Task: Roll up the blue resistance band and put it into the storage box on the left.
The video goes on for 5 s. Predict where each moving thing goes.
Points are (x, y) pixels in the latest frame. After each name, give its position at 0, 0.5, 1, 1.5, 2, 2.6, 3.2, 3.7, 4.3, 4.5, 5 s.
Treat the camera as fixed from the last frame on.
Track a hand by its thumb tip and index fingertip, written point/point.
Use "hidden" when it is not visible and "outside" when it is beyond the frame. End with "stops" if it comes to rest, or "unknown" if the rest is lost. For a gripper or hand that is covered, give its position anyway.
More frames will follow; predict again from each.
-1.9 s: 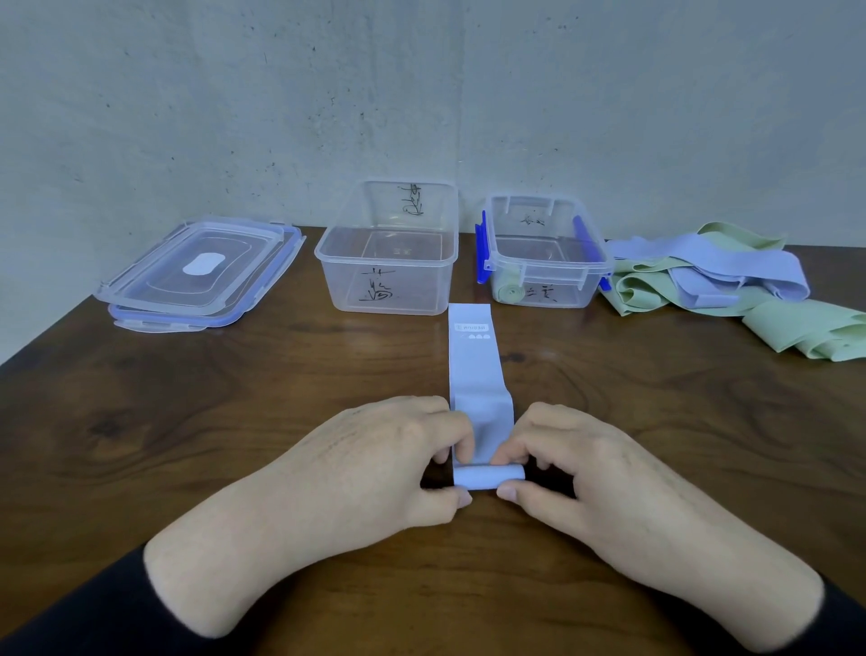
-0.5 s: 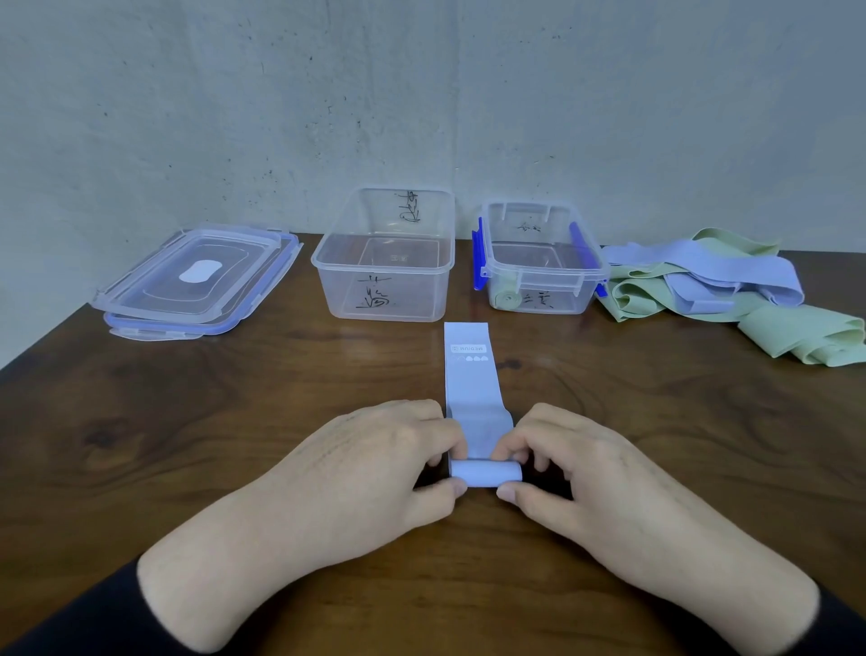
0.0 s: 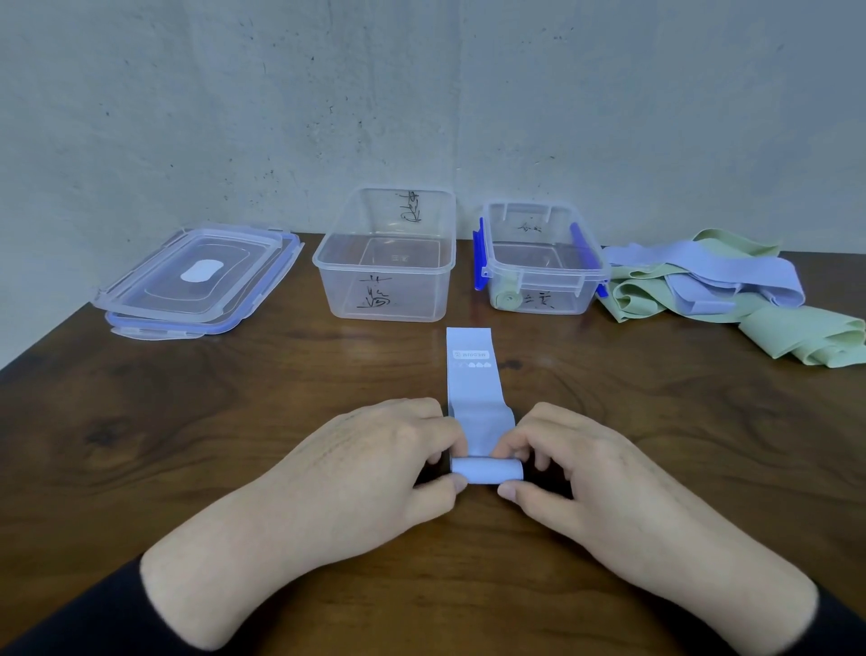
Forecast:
blue resistance band: (479, 414) (480, 417) (481, 421) (482, 425) (484, 429) (481, 434) (482, 439) (482, 444) (480, 451) stops
left hand: (480, 473)/(476, 456) (481, 467)/(477, 453) (480, 470)/(475, 450) (478, 469)/(474, 450) (480, 467)/(476, 448) (480, 477)/(475, 447) (478, 481)/(471, 447) (480, 479)/(471, 447) (481, 473)/(472, 447) (481, 467)/(477, 441) (481, 465)/(479, 438)
right hand: (498, 493)/(495, 472) (499, 492)/(497, 472) (497, 492)/(494, 462) (498, 495)/(489, 457) (496, 493)/(492, 459) (498, 487)/(498, 467) (496, 481)/(496, 472) (498, 482)/(498, 473) (496, 478)/(489, 468) (494, 496)/(491, 463) (497, 484)/(490, 453)

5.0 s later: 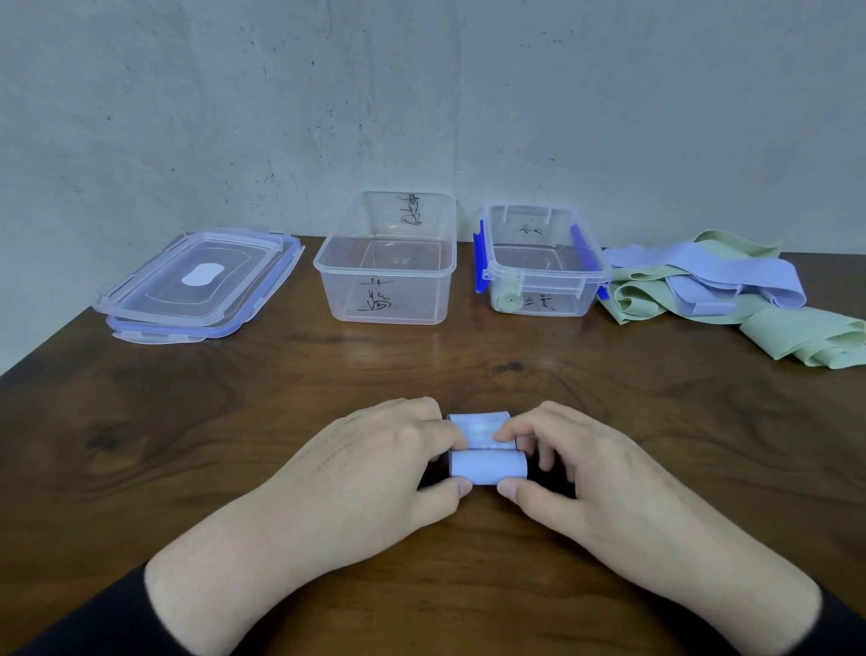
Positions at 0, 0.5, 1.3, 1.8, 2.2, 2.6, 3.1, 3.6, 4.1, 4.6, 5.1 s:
blue resistance band: (486, 457) (487, 452) (483, 435) (473, 420) (482, 377) (490, 387) (488, 385) (490, 378) (426, 275) (363, 284) (358, 305)
left hand: (484, 468)/(481, 441) (482, 467)/(478, 431) (474, 435)/(473, 415) (485, 438)/(475, 403) (476, 388)/(480, 338) (468, 396)/(501, 348) (479, 393)/(491, 327) (477, 365)/(478, 382) (359, 288)/(367, 329) (341, 301)/(338, 306) (340, 294)/(328, 310)
right hand: (500, 487)/(493, 456) (499, 477)/(491, 451) (493, 445)/(494, 433) (494, 407)/(474, 405) (484, 390)/(477, 364) (487, 398)/(486, 368) (491, 392)/(483, 368) (500, 374)/(474, 367) (426, 276)/(414, 284) (358, 276)/(364, 273) (345, 302)/(351, 299)

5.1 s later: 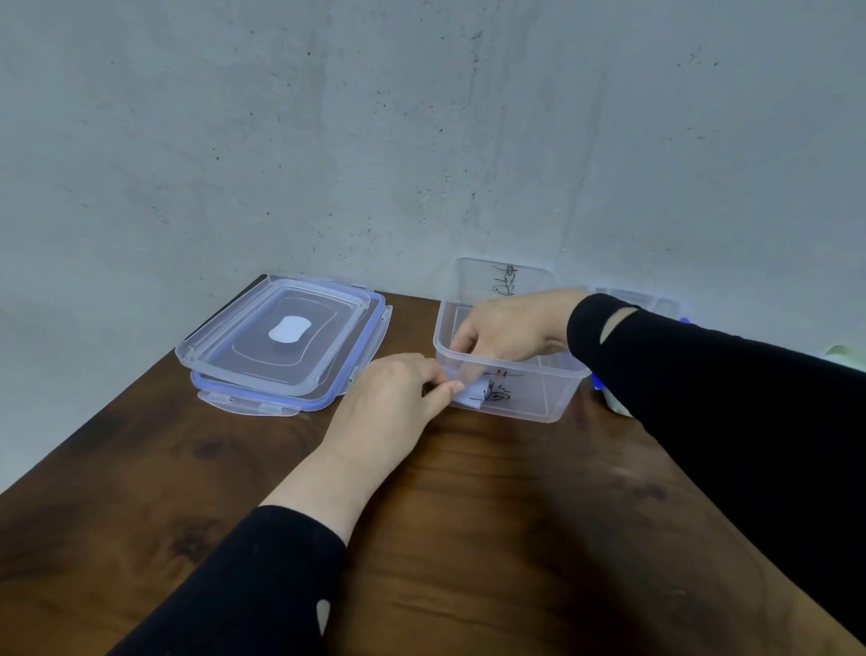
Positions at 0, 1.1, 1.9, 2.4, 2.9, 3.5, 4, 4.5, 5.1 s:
blue resistance band: (852, 385) (852, 385) (852, 385) (843, 380) outside (803, 497) (656, 554) (640, 614) (605, 565)
left hand: (458, 380)/(443, 397) (466, 348)/(441, 403) (782, 476)/(752, 506) (783, 482)/(754, 515) (833, 510)/(818, 480) (753, 573)/(778, 558) (642, 491)/(649, 489) (659, 549)/(655, 532) (630, 505)/(613, 451)
right hand: (458, 387)/(462, 383) (537, 318)/(566, 379) outside outside outside (765, 580)/(744, 545) (751, 548)/(735, 527) (684, 591)/(663, 550) (649, 539)/(632, 470)

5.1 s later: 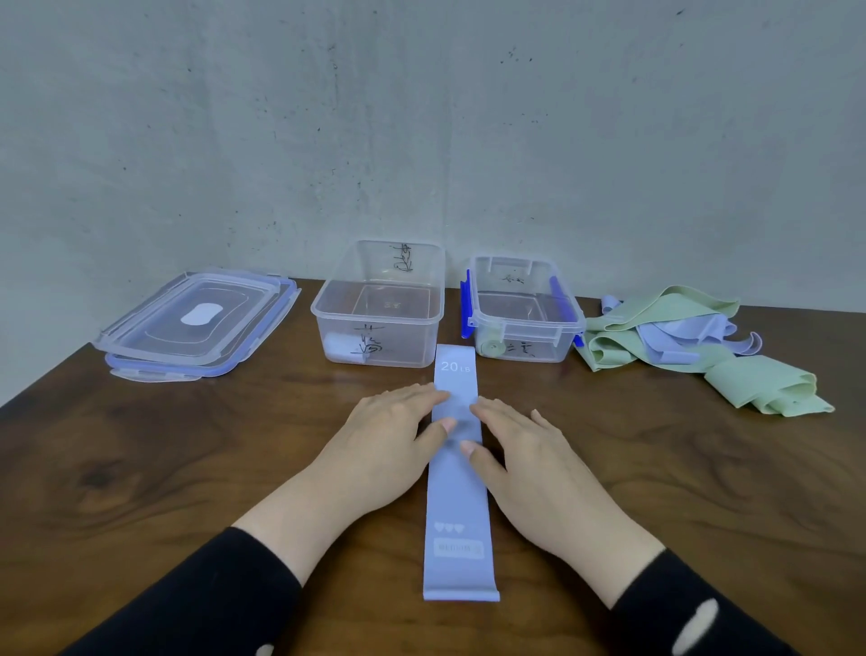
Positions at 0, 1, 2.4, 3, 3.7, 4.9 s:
blue resistance band: (457, 471) (454, 457) (454, 445) (455, 440) (456, 435) (457, 433)
left hand: (452, 412)/(453, 378) (452, 570)/(442, 551) (446, 533)/(438, 536) (445, 532)/(442, 518) (449, 525)/(447, 500) (445, 504)/(442, 487)
right hand: (465, 435)/(467, 391) (458, 582)/(474, 565) (465, 538)/(468, 547) (462, 532)/(458, 535) (464, 515)/(459, 517) (468, 508)/(462, 500)

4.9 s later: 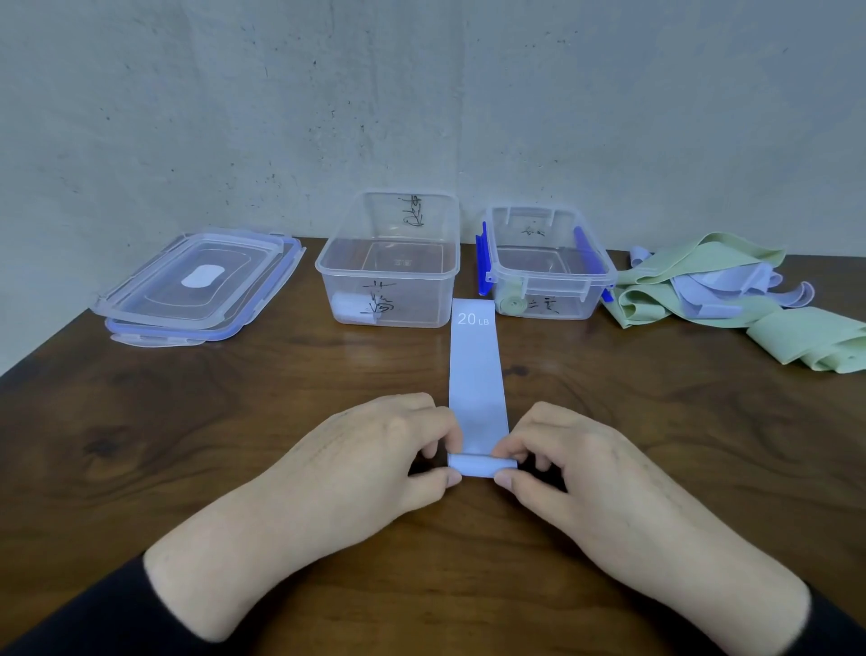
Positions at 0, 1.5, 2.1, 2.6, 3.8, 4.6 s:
left hand: (467, 470)/(463, 452) (466, 472)/(466, 446) (467, 469)/(468, 444) (468, 467)/(468, 444) (468, 453)/(467, 431) (475, 456)/(474, 421)
right hand: (493, 474)/(485, 465) (496, 469)/(489, 462) (495, 470)/(489, 464) (494, 471)/(493, 465) (484, 466)/(487, 435) (489, 449)/(491, 437)

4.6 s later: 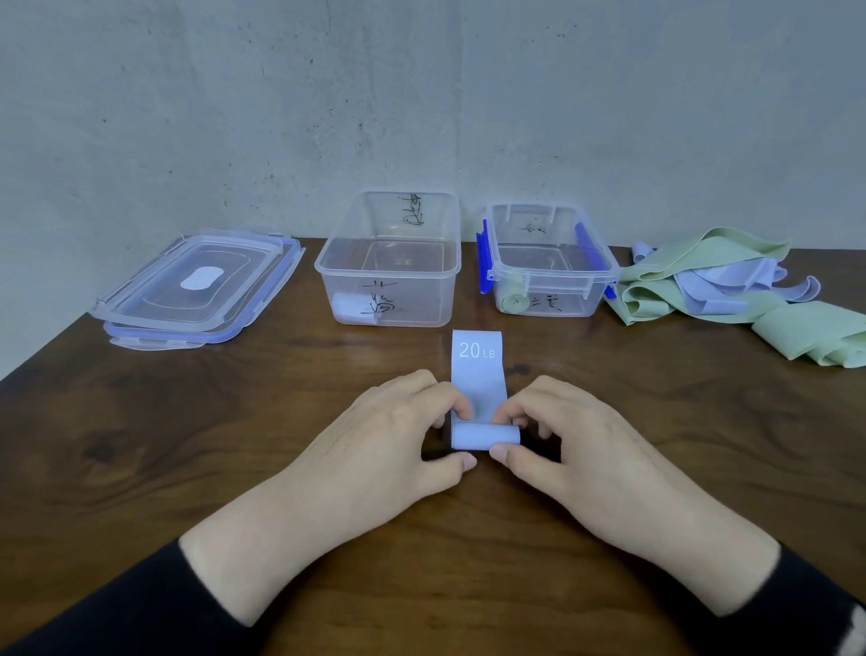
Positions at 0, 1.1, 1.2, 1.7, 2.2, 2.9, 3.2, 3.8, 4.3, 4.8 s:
blue resistance band: (480, 398) (481, 406) (480, 407) (481, 409) (483, 413) (487, 421) stops
left hand: (479, 457)/(478, 421) (475, 452)/(474, 425) (476, 449)/(476, 422) (472, 446)/(472, 419) (471, 444)/(474, 414) (475, 451)/(476, 408) (471, 444)/(474, 416) (473, 432)/(477, 400) (473, 442)/(475, 415) (469, 429)/(474, 409)
right hand: (493, 450)/(495, 437) (493, 454)/(493, 438) (493, 457)/(489, 427) (496, 457)/(494, 427) (494, 462)/(497, 426) (498, 451)/(503, 437) (497, 460)/(500, 429) (496, 458)/(503, 431) (498, 448)/(503, 431) (497, 434)/(502, 417)

